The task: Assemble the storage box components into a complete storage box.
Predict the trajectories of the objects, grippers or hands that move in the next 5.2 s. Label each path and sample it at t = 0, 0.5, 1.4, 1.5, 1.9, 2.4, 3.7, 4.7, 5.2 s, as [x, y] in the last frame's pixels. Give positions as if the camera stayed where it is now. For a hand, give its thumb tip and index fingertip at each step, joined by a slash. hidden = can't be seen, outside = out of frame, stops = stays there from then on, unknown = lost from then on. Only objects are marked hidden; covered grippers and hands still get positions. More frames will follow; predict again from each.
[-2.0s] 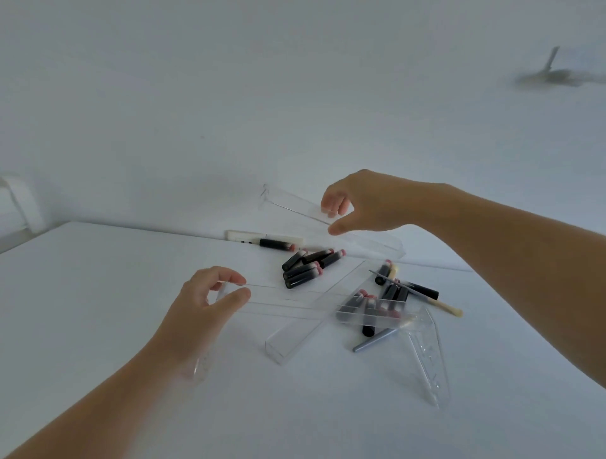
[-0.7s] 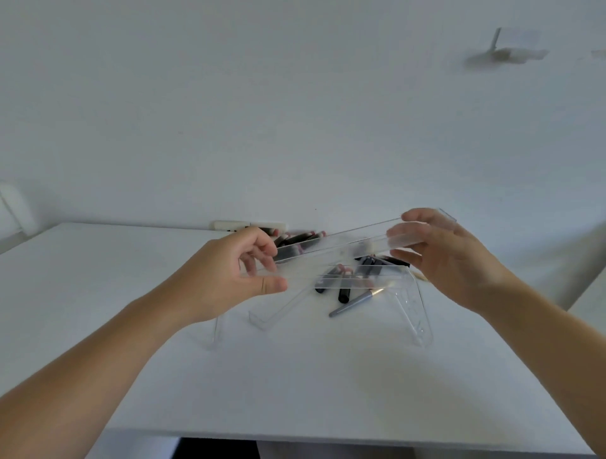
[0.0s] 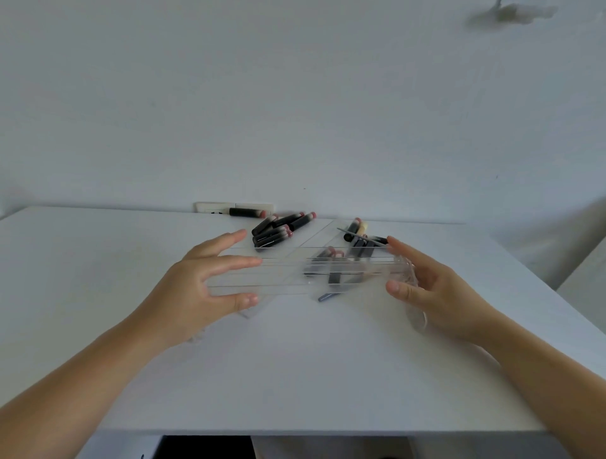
clear acrylic tiered rack: [308, 274] [306, 278] [306, 285] [305, 286] [298, 284] [299, 287] [306, 274] [299, 281] [303, 281]
clear acrylic shelf tray: [308, 277] [304, 280] [304, 295] [303, 296] [298, 295] [298, 298] [305, 281] [299, 294] [303, 294]
clear acrylic shelf tray: [289, 268] [289, 268] [289, 268] [289, 268] [289, 268] [286, 274] [291, 244] [290, 264] [298, 264]
left hand: [255, 301]/[264, 264] [250, 307]/[243, 236] [199, 292]/[220, 245] [198, 289]/[218, 244] [201, 269]/[209, 239] [200, 264]/[212, 240] [212, 246]/[217, 249] [217, 246]/[223, 234] [227, 255]/[219, 230]
right hand: [389, 286]/[388, 237] [399, 280]/[384, 246] [396, 272]/[384, 251] [395, 250]/[385, 235] [340, 237]/[319, 229] [325, 247]/[305, 233] [363, 253]/[351, 233] [356, 304]/[339, 272] [364, 311]/[353, 267]

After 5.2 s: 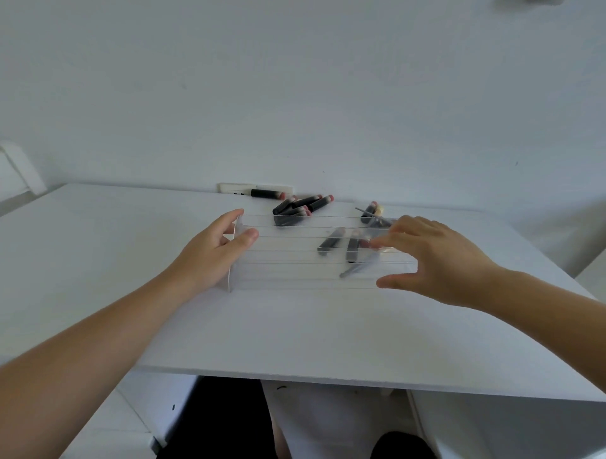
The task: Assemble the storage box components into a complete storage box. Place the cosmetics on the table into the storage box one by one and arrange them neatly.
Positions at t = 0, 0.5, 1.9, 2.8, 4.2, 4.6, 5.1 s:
clear acrylic tiered rack: [322, 256] [329, 253] [327, 257] [333, 264] [330, 275] stops
clear acrylic shelf tray: [322, 233] [333, 231] [331, 232] [339, 235] [329, 247] stops
left hand: [253, 227]/[245, 206] [261, 247]/[243, 202] [240, 276]/[240, 210] [245, 266]/[247, 208] [299, 216]/[299, 199] [297, 218]/[296, 201] [296, 212]/[291, 211]
right hand: [379, 282]/[370, 242] [423, 244]/[424, 224] [426, 276]/[413, 250] [441, 215]/[436, 209] [361, 223]/[357, 218] [359, 221]/[377, 227] [352, 224]/[380, 229]

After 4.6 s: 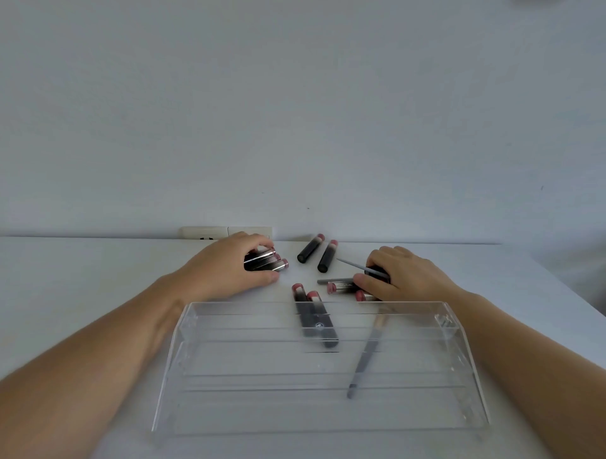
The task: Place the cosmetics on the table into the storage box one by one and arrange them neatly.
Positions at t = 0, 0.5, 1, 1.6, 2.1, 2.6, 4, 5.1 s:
bunch of black lipsticks: [263, 259] [265, 260] [263, 262] [265, 266] [250, 246] [278, 299] [284, 325] [276, 339]
bunch of lipsticks and makeup brush: [376, 274] [377, 272] [380, 269] [381, 268] [398, 246] [354, 290] [368, 329] [372, 335]
left hand: [276, 275]/[275, 249] [275, 266]/[269, 264] [272, 268]/[271, 261] [271, 273]/[278, 257] [263, 256]/[276, 236] [289, 313]/[305, 286] [298, 347]/[306, 306] [292, 383]/[323, 323]
right hand: [356, 276]/[378, 280] [347, 280]/[382, 284] [352, 274]/[390, 281] [354, 273]/[390, 278] [367, 251]/[407, 265] [317, 299]/[374, 303] [330, 359]/[365, 314] [341, 380]/[329, 299]

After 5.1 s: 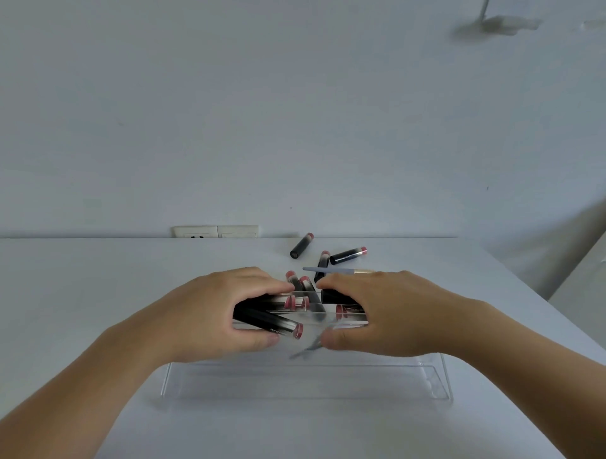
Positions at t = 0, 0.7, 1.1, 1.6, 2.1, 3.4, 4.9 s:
bunch of black lipsticks: [267, 310] [276, 299] stops
bunch of lipsticks and makeup brush: [346, 307] [365, 298] stops
bunch of black lipsticks: [304, 289] [304, 289] [304, 289] [304, 289] [289, 271] [284, 262] [234, 305]
bunch of lipsticks and makeup brushes: [348, 265] [348, 265] [348, 265] [358, 266] [366, 262] [361, 269] [388, 331]
left hand: [282, 341]/[305, 293] [282, 328]/[295, 264] [246, 269]/[260, 257] [331, 255]/[316, 228] [315, 272]/[314, 248] [289, 259]/[314, 243] [248, 262]/[269, 227]
right hand: [320, 336]/[311, 279] [361, 260]/[354, 262] [345, 290]/[337, 245] [337, 278]/[338, 266] [337, 275]/[349, 270] [341, 287]/[358, 282] [369, 326]/[386, 327]

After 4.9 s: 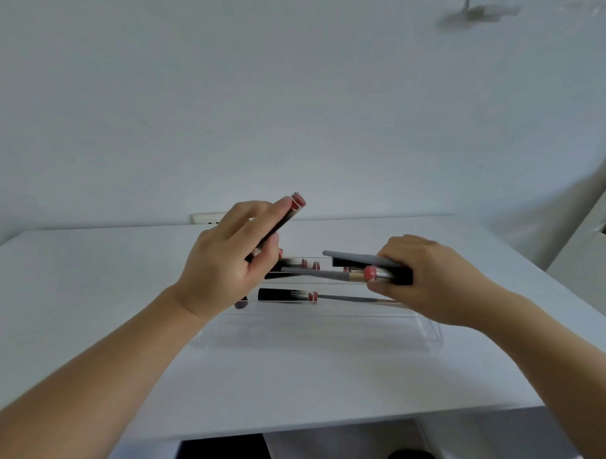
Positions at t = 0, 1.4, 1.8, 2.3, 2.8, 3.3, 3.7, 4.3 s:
bunch of black lipsticks: [265, 241] [317, 254] [320, 296] [319, 298] [302, 304] [287, 321] stops
bunch of lipsticks and makeup brushes: [383, 271] [360, 312] [361, 313] [363, 313] [362, 314] [362, 313] [362, 323] [362, 323]
black lipstick with coral end: hidden [282, 224] [282, 224] [282, 224] [282, 224] [272, 237] [267, 242] [263, 244]
left hand: [266, 229]/[284, 196] [304, 258]/[329, 242] [308, 295]/[326, 287] [315, 319]/[329, 296] [309, 305]/[313, 295] [291, 256]/[302, 242] [266, 247]/[275, 238] [269, 254]/[273, 242]
right hand: [370, 280]/[385, 280] [343, 310]/[361, 286] [344, 309]/[362, 287] [345, 312]/[360, 288] [346, 311]/[362, 289] [349, 311]/[362, 286] [389, 234]/[390, 241] [391, 254]/[389, 249]

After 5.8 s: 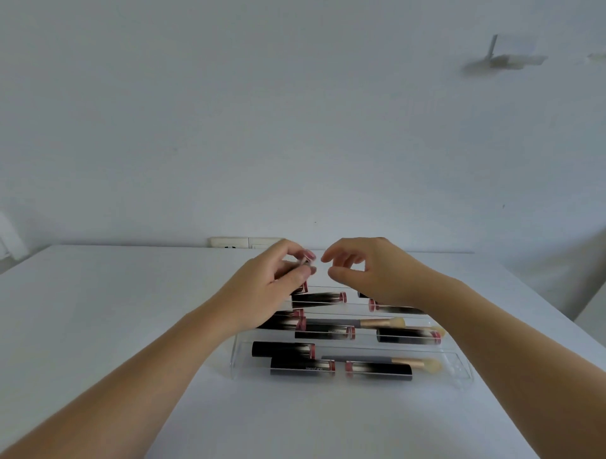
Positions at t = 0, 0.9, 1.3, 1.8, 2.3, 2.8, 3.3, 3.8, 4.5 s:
black lipstick with pink end: [295, 272] [259, 270] [258, 276] stops
black lipstick with red end: [296, 289] [302, 281] [278, 276] [266, 275] [265, 276] [271, 277] [264, 278] [259, 279] [258, 279]
left hand: [309, 267]/[314, 262] [262, 269]/[264, 255] [266, 277]/[268, 245] [254, 281]/[263, 248] [268, 287]/[268, 243] [264, 286]/[266, 243] [259, 286]/[263, 241] [260, 289]/[262, 251] [259, 291]/[268, 270]
right hand: [329, 267]/[321, 262] [327, 281]/[323, 275] [285, 267]/[282, 256] [276, 278]/[269, 254] [272, 277]/[267, 249] [272, 278]/[270, 248] [277, 281]/[266, 246] [271, 282]/[265, 246] [274, 286]/[265, 250]

